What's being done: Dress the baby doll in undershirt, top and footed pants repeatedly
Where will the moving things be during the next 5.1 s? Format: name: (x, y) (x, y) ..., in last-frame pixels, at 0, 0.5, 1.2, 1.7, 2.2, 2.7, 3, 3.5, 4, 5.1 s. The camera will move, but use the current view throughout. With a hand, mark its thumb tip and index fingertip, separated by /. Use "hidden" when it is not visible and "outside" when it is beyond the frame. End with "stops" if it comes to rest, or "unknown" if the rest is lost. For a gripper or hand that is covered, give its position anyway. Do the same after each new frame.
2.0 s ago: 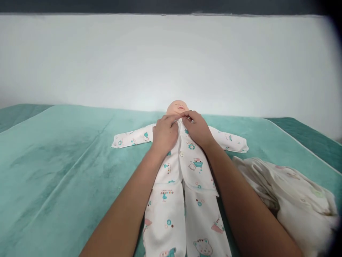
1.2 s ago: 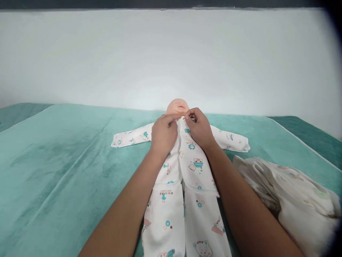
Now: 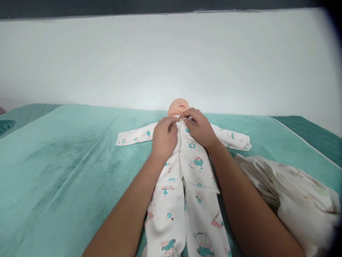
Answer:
left hand: (173, 125)/(181, 121) (177, 127)/(186, 121) (178, 127)/(183, 121) (178, 127)/(184, 121) (178, 128)/(183, 126) (180, 132)/(186, 129) (180, 131)/(184, 130) (183, 134)/(183, 131) (183, 142)/(186, 142) (185, 144)/(176, 149)
right hand: (187, 120)/(181, 120) (187, 120)/(182, 118) (186, 119)/(185, 116) (187, 120)/(184, 117) (194, 116)/(192, 113) (187, 132)/(183, 127) (185, 132)/(182, 127) (186, 130)/(182, 123) (187, 139)/(188, 142) (192, 137)/(189, 142)

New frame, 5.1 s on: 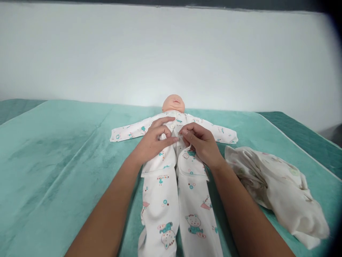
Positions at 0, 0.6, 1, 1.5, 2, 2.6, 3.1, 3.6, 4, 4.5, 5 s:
white printed baby top: (176, 148) (141, 147) (139, 158) (141, 156) (137, 152) (141, 153) (144, 152) (148, 152) (143, 151) (211, 151) (208, 154)
left hand: (177, 138)/(169, 143) (132, 141)/(133, 139) (147, 129)/(153, 121) (147, 127)/(151, 118) (137, 127)/(140, 121) (139, 127)/(141, 122) (133, 130)/(138, 121) (134, 133)/(136, 118) (137, 130)/(139, 120) (138, 131)/(143, 118) (195, 127)/(197, 126)
right hand: (183, 131)/(181, 136) (203, 127)/(204, 124) (190, 128)/(185, 120) (194, 129)/(185, 119) (205, 130)/(198, 120) (144, 130)/(148, 128) (150, 127)/(150, 124) unknown

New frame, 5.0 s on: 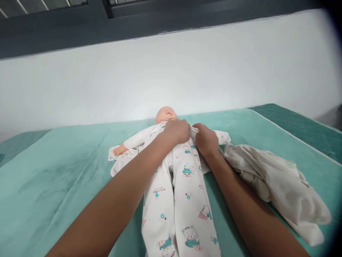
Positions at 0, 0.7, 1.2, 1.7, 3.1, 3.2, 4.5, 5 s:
baby doll: (169, 138) (163, 135) (155, 137) (160, 139) (164, 134) stops
white printed baby top: (203, 158) (202, 152) (200, 151) (197, 153) (200, 162) stops
white printed baby pants: (174, 196) (174, 196) (174, 196) (174, 196) (162, 198) (162, 198) (168, 205) (169, 219)
left hand: (185, 134)/(188, 133) (181, 130)/(185, 126) (174, 127)/(178, 121) (162, 126)/(163, 118) (153, 140)/(144, 147) (153, 140)/(144, 148) (147, 164)/(142, 162) (142, 196)/(137, 191)
right hand: (200, 133)/(192, 127) (205, 130)/(200, 128) (211, 132)/(208, 125) (201, 130)/(197, 126) (173, 140)/(182, 145) (173, 141)/(182, 146) (181, 163)/(184, 160) (188, 192)/(190, 188)

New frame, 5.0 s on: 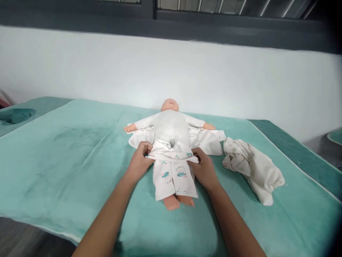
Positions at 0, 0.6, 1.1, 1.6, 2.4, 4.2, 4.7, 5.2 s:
baby doll: (171, 127) (171, 127) (171, 127) (171, 127) (171, 127) (162, 120) (107, 122) (105, 124)
white printed baby top: (201, 141) (201, 141) (201, 141) (201, 141) (201, 141) (201, 141) (201, 141) (162, 144)
white printed baby pants: (174, 170) (174, 176) (177, 208) outside hidden (136, 172) stops
left hand: (154, 156)/(152, 153) (167, 207)/(159, 166) (167, 230)/(163, 201) unknown
right hand: (188, 160)/(190, 158) (187, 216)/(187, 177) (196, 222)/(195, 218) unknown

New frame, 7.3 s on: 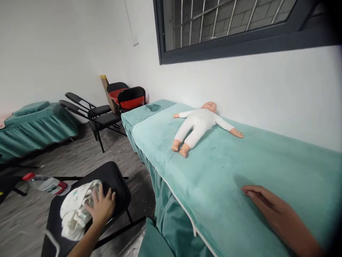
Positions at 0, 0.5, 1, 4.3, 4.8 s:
white printed baby pants: (78, 218) (73, 217) (70, 219) hidden hidden
left hand: (109, 197)/(109, 189) (107, 198)/(103, 189) (104, 192)/(93, 194) unknown
right hand: (249, 194)/(244, 190) (250, 195)/(244, 193) (252, 197)/(246, 196) (278, 210)/(264, 203) outside

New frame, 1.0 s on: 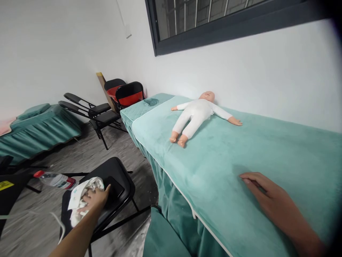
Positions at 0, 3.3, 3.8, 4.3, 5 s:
cream footed baby pants: outside outside hidden outside (305, 175)
cream baby top: hidden outside outside outside (310, 152)
right hand: (246, 179)/(241, 179) (269, 188)/(256, 183) outside outside (318, 169)/(309, 161)

